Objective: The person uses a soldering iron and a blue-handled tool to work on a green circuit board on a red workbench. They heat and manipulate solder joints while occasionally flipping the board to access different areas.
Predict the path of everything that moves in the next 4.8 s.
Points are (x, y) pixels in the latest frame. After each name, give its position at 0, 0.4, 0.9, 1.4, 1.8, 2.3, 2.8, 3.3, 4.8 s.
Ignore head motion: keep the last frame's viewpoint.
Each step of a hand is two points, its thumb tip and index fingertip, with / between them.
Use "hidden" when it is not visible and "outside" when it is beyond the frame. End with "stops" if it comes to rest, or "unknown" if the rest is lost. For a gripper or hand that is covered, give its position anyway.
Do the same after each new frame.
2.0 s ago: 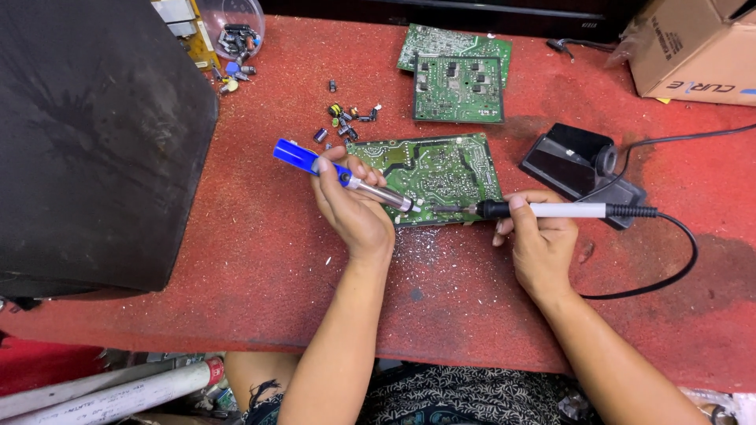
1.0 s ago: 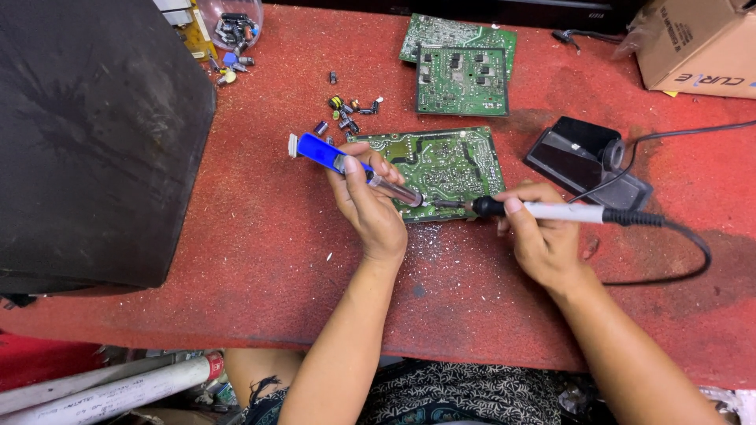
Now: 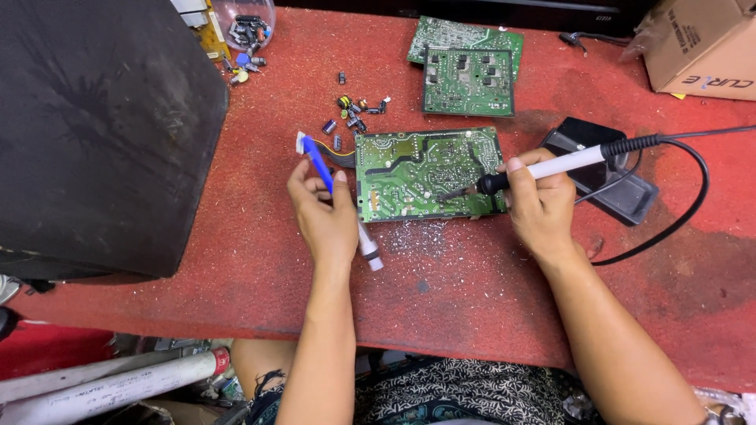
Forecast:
white and black soldering iron: (546, 169) (547, 172) (558, 164) (551, 128) (530, 127) (552, 136) (564, 138) (560, 155) (571, 158)
blue-handled desoldering pump: (339, 201) (409, 260) stops
green circuit board with cable: (430, 175) (430, 175) (433, 168) (430, 158) (416, 153) (425, 157) (431, 156) stops
left hand: (343, 179)/(306, 166) (417, 223)/(363, 154) (416, 206)/(385, 167) (408, 191)/(384, 201) (391, 178)/(392, 170) (410, 176)/(401, 178) (419, 173)/(406, 181) (416, 177)/(404, 185) (419, 179)/(406, 188)
right hand: (514, 160)/(501, 168) (518, 162)/(507, 175) (530, 152)/(512, 160) (523, 120)/(504, 131) (500, 120)/(485, 129) (520, 124)/(504, 135) (532, 127)/(515, 137) (527, 141)/(513, 147) (540, 143)/(524, 148)

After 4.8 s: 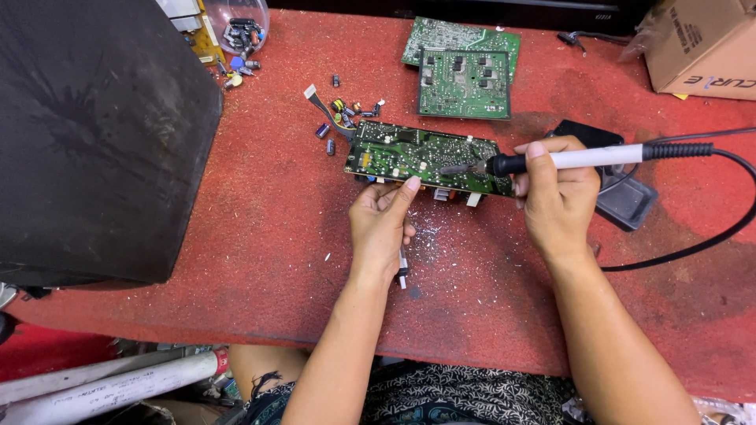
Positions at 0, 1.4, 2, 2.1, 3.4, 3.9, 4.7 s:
white and black soldering iron: (568, 159) (561, 171) (559, 171) (561, 170) (565, 174) (560, 179) (554, 187)
right hand: (536, 144)/(521, 149) (523, 154)/(509, 157) (521, 155)/(508, 161) (522, 155)/(509, 160) (525, 157)/(513, 160) (519, 160)/(508, 164) (516, 165)/(504, 167)

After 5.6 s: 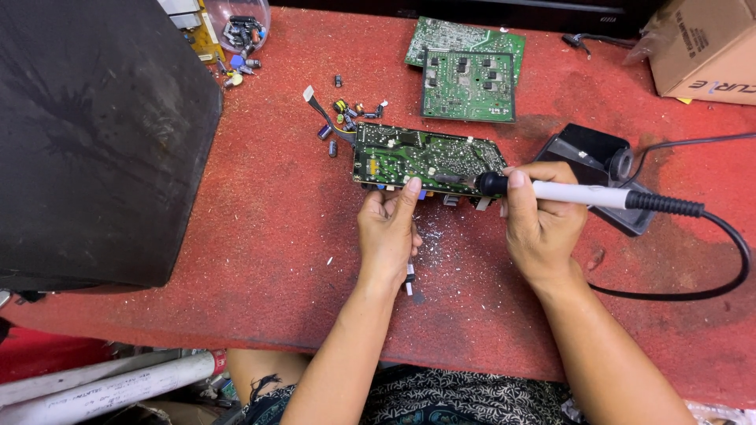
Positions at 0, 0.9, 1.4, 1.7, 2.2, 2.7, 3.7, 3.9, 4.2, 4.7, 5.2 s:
white and black soldering iron: (560, 192) (540, 198) (562, 201) (565, 201) (564, 199) (568, 172) (569, 166) (567, 167) (565, 169) (565, 172) (566, 176)
right hand: (520, 170)/(510, 170) (498, 171)/(497, 177) (519, 174)/(515, 179) (524, 174)/(517, 178) (525, 173)/(516, 177) (524, 154)/(511, 163) (525, 149)/(515, 160) (523, 150)/(514, 160) (523, 150)/(514, 161) (523, 154)/(515, 162) (522, 157)/(515, 164)

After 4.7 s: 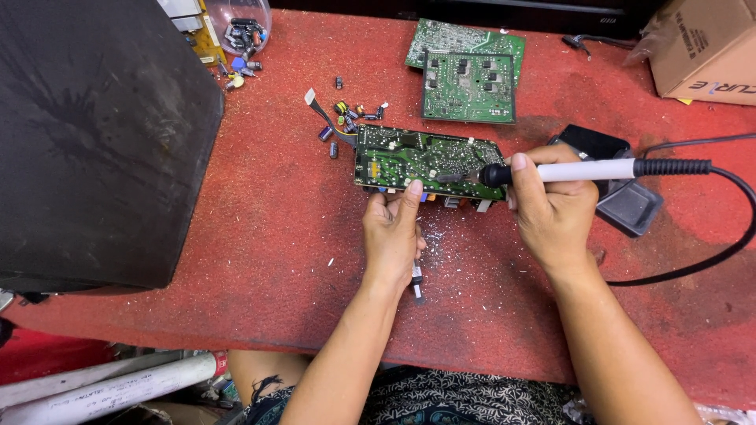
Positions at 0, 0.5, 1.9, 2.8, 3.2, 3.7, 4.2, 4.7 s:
white and black soldering iron: (565, 171) (566, 175) (563, 183) (576, 177) (576, 177) (586, 177) (578, 184) (584, 187)
right hand: (523, 153)/(515, 161) (522, 156)/(515, 163) (519, 163)/(512, 168) (542, 157)/(524, 164) (541, 156)/(523, 165) (548, 157)/(532, 164) (536, 164)/(522, 172) (541, 166)/(528, 173)

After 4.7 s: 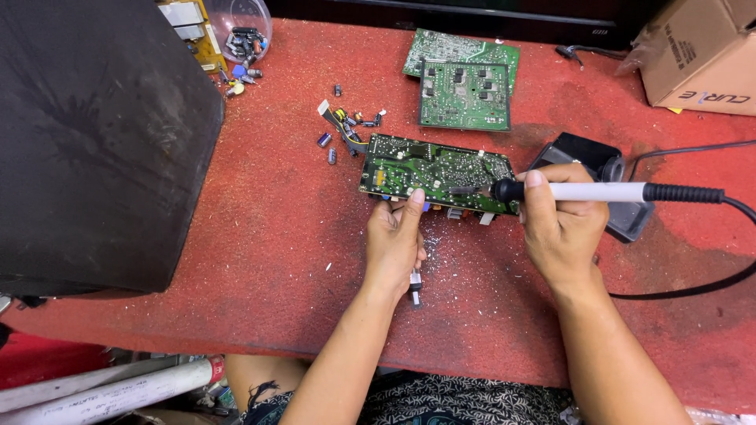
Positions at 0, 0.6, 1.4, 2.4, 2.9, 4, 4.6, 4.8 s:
white and black soldering iron: (576, 191) (577, 192) (578, 191) (576, 152) (582, 151) (531, 209) (522, 208) (523, 207)
left hand: (419, 189)/(416, 207) (420, 191)/(412, 206) (419, 193)/(414, 206) (419, 194)/(415, 208) (424, 199)/(417, 209) (421, 188)/(416, 206) (459, 228)/(435, 213) (450, 233)/(438, 230)
right hand: (535, 171)/(522, 177) (537, 172)/(524, 178) (538, 171)/(524, 178) (542, 142)/(524, 155) (548, 140)/(532, 154) (486, 220)/(502, 173) (495, 213)/(504, 179) (494, 216)/(503, 179)

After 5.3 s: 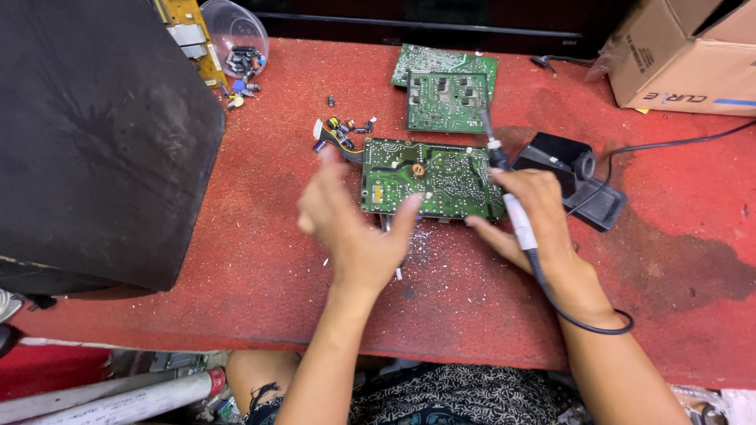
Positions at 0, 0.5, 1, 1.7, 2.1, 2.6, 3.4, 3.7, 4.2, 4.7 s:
white and black soldering iron: (510, 198) (559, 185) (547, 189) (567, 177) (567, 174) (568, 175) (573, 175) (568, 175) (544, 190) (504, 231)
blue-handled desoldering pump: (385, 222) (385, 222) (352, 222) (354, 194) (299, 181) (363, 147) stops
left hand: (419, 199)/(329, 158) (401, 238)/(309, 195) (356, 243)/(329, 203) (356, 200)/(351, 197) (318, 189)/(300, 168) (398, 206)/(384, 182) (381, 177)/(390, 158) (403, 201)/(413, 186) (404, 190)/(398, 174) (413, 203)/(404, 192)
right hand: (472, 218)/(494, 171) (540, 175)/(544, 155) (523, 178)/(527, 157) (563, 163)/(545, 157) (566, 161)/(545, 155) (565, 161)/(545, 154) (572, 161)/(551, 153) (567, 161)/(544, 157) (529, 177)/(522, 169) (472, 220)/(477, 207)

